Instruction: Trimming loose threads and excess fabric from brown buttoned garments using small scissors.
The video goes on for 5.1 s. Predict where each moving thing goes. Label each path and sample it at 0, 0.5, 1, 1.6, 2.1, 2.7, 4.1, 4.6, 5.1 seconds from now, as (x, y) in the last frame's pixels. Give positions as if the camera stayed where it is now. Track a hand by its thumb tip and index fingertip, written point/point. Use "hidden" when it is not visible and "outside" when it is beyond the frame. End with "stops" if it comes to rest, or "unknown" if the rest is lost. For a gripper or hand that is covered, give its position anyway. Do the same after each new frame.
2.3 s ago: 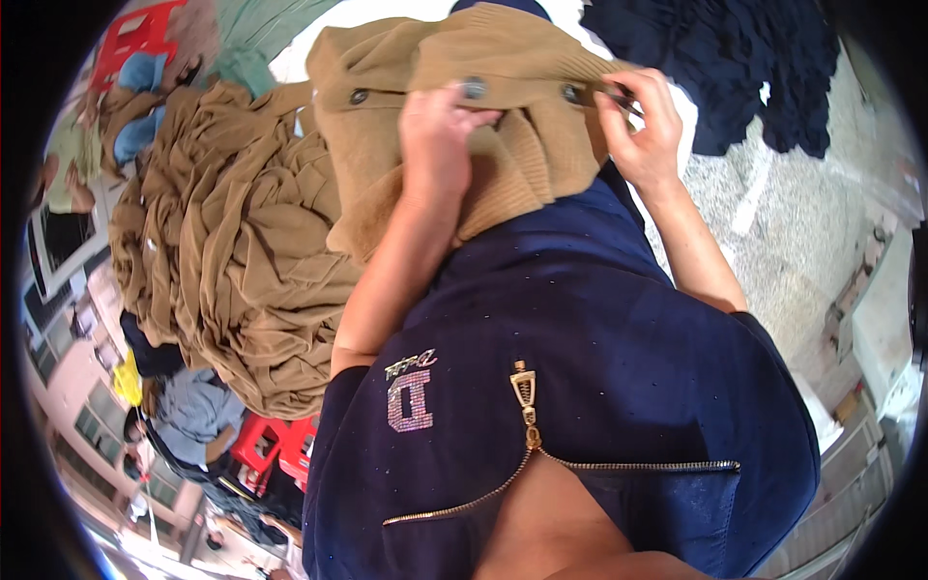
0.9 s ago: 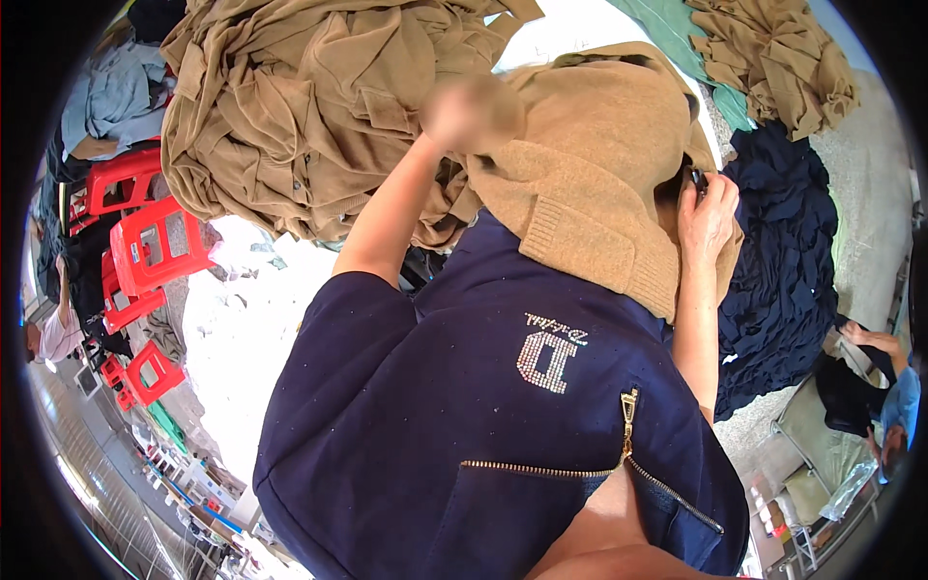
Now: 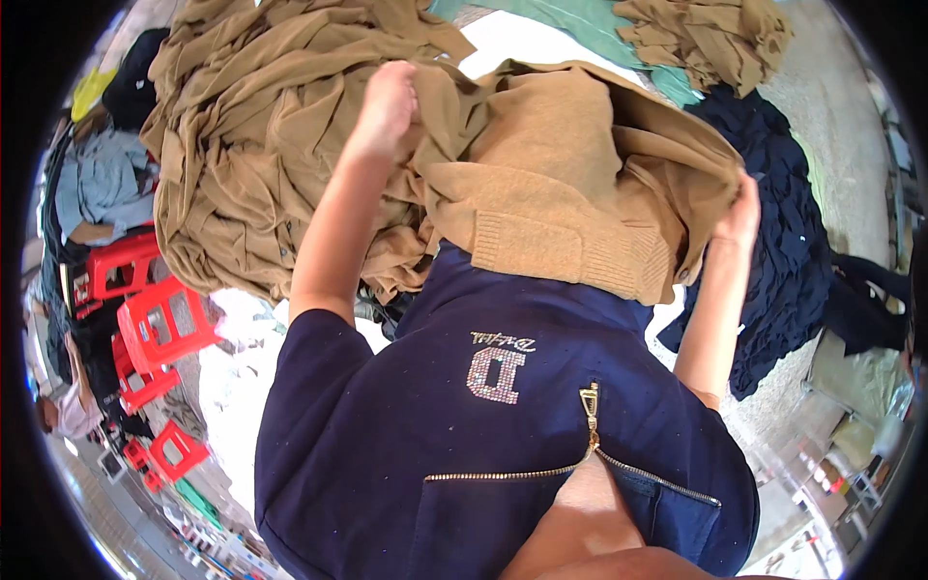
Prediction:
brown buttoned cardigan: (566, 177) (611, 199) (573, 179) (566, 181) (592, 182) (568, 177) (570, 175) (567, 175) (570, 185)
small black thread snips: (717, 226) (776, 299) (690, 143) (729, 166) (757, 184) (597, 216) (605, 165) (620, 164) (608, 207)
left hand: (410, 62)/(418, 64) (608, 130)/(600, 128) (499, 124)/(512, 97) (328, 130)/(362, 94) (591, 133)/(585, 123) (579, 144)/(579, 146) (558, 159)/(553, 140) (567, 153)/(548, 149) (469, 128)/(466, 119)
right hand: (739, 173)/(731, 166) (734, 285)/(737, 255) (658, 144)/(654, 137) (782, 208)/(776, 184) (714, 181)/(711, 171) (596, 190)/(589, 166) (584, 158)/(598, 152) (586, 154)/(594, 153) (607, 213)/(617, 194)

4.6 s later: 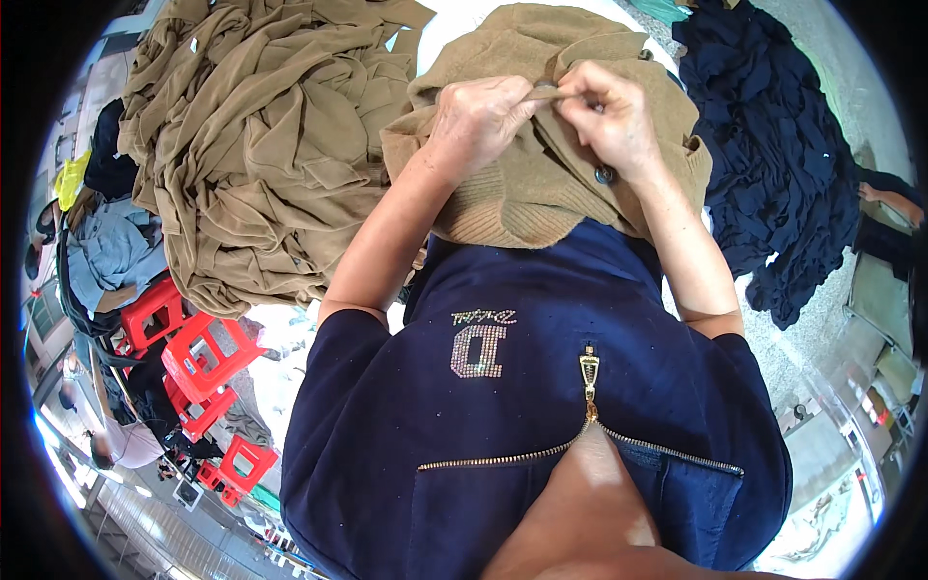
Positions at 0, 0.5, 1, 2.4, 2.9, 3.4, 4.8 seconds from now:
brown buttoned cardigan: (539, 130) (550, 138) (529, 141) (545, 150) (545, 150) (545, 144) (531, 142)
small black thread snips: (596, 106) (596, 154) (619, 135) (572, 140) (587, 132) (589, 116) (567, 119)
left hand: (534, 106)/(510, 108) (429, 105)/(425, 96) (371, 105)/(379, 100) (518, 146)/(508, 128) (530, 146)/(521, 130) (525, 136)/(512, 121) (513, 139)/(517, 120)
right hand: (555, 103)/(563, 101) (597, 160)/(602, 138) (611, 139)/(614, 118) (544, 144)/(546, 128) (549, 130)/(553, 117) (555, 121)/(561, 112) (561, 137)/(568, 112)

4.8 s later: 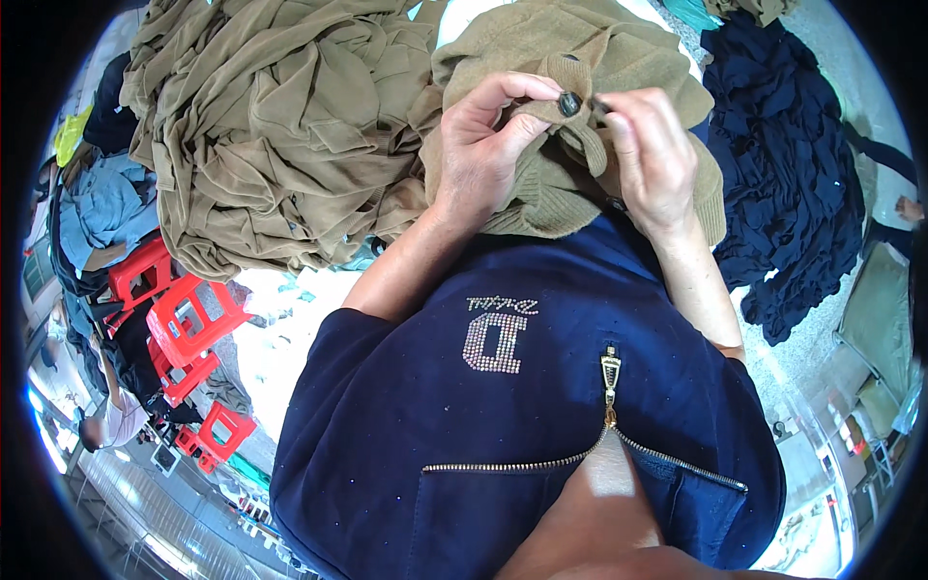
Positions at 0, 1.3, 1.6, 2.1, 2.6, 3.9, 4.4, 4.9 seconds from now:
brown buttoned cardigan: (566, 123) (571, 104) (574, 101) (604, 119) (594, 118) stops
small black thread snips: (605, 106) (726, 110) (678, 110) (636, 175) (653, 147) (678, 119) (645, 126) (668, 106)
left hand: (546, 118)/(554, 99) (442, 23)/(430, 23) (419, 11)/(418, 9) (619, 91)/(617, 92) (604, 135)/(606, 99) (584, 101)/(595, 88) (585, 123)/(604, 105) (590, 120)/(612, 104)
right hand: (596, 124)/(607, 99) (708, 112)/(711, 99) (666, 102)/(674, 92) (639, 146)/(639, 124) (617, 133)/(633, 102) (658, 132)/(666, 97) (651, 139)/(652, 107) (660, 121)/(663, 96)

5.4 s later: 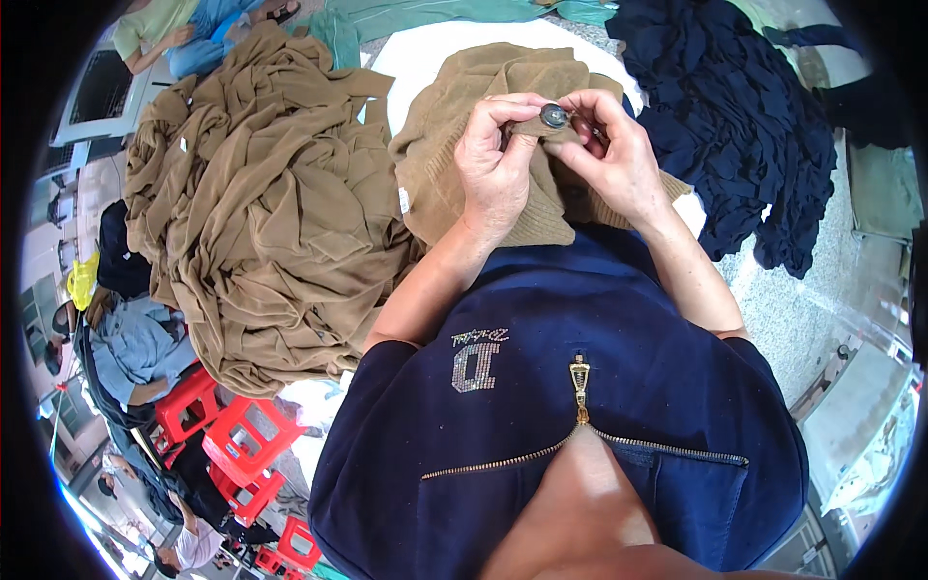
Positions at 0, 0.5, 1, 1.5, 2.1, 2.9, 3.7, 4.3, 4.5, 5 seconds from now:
small black thread snips: (596, 135) (605, 122) (594, 99) (616, 125) (617, 136) (648, 110) (659, 152) (635, 152) (585, 229) (586, 214)
left hand: (540, 125)/(534, 114) (546, 135)/(541, 119) (549, 133)/(555, 116) (551, 124)/(546, 101) (547, 130)/(545, 109) (399, 106)/(411, 104) (479, 94)/(479, 88) (452, 99)/(475, 81) (507, 130)/(516, 109) (516, 150)/(512, 130)
right hand: (557, 141)/(563, 111) (567, 121)/(569, 107) (564, 110)/(568, 104) (591, 128)/(579, 97) (588, 139)/(574, 118) (635, 112)/(633, 105) (656, 136)/(650, 121) (612, 114)/(609, 96) (556, 169)/(553, 162) (560, 173)/(559, 157)

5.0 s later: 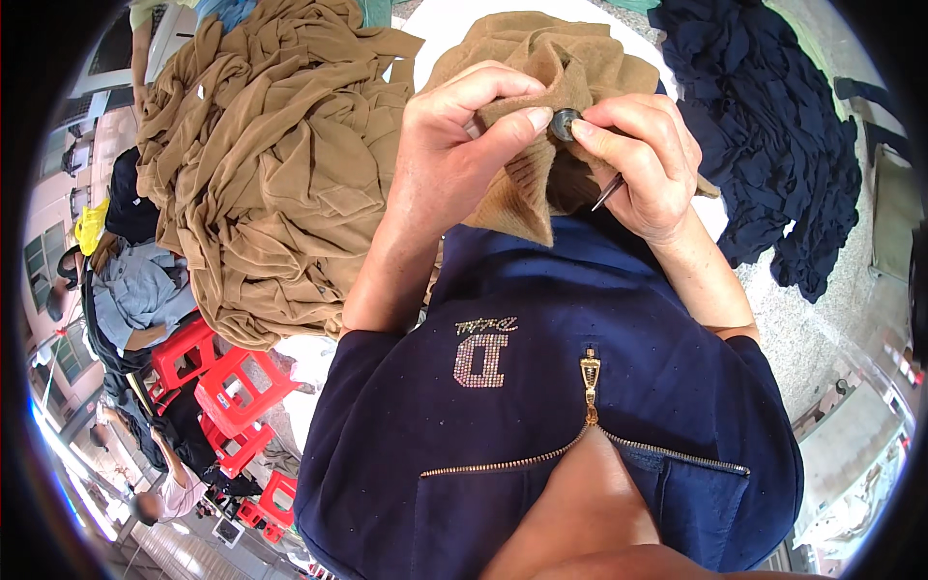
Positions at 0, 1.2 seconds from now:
small black thread snips: (608, 190) (625, 112)
left hand: (539, 113)/(537, 91) (561, 126)/(546, 98)
right hand: (584, 144)/(584, 124) (586, 127)/(589, 105)

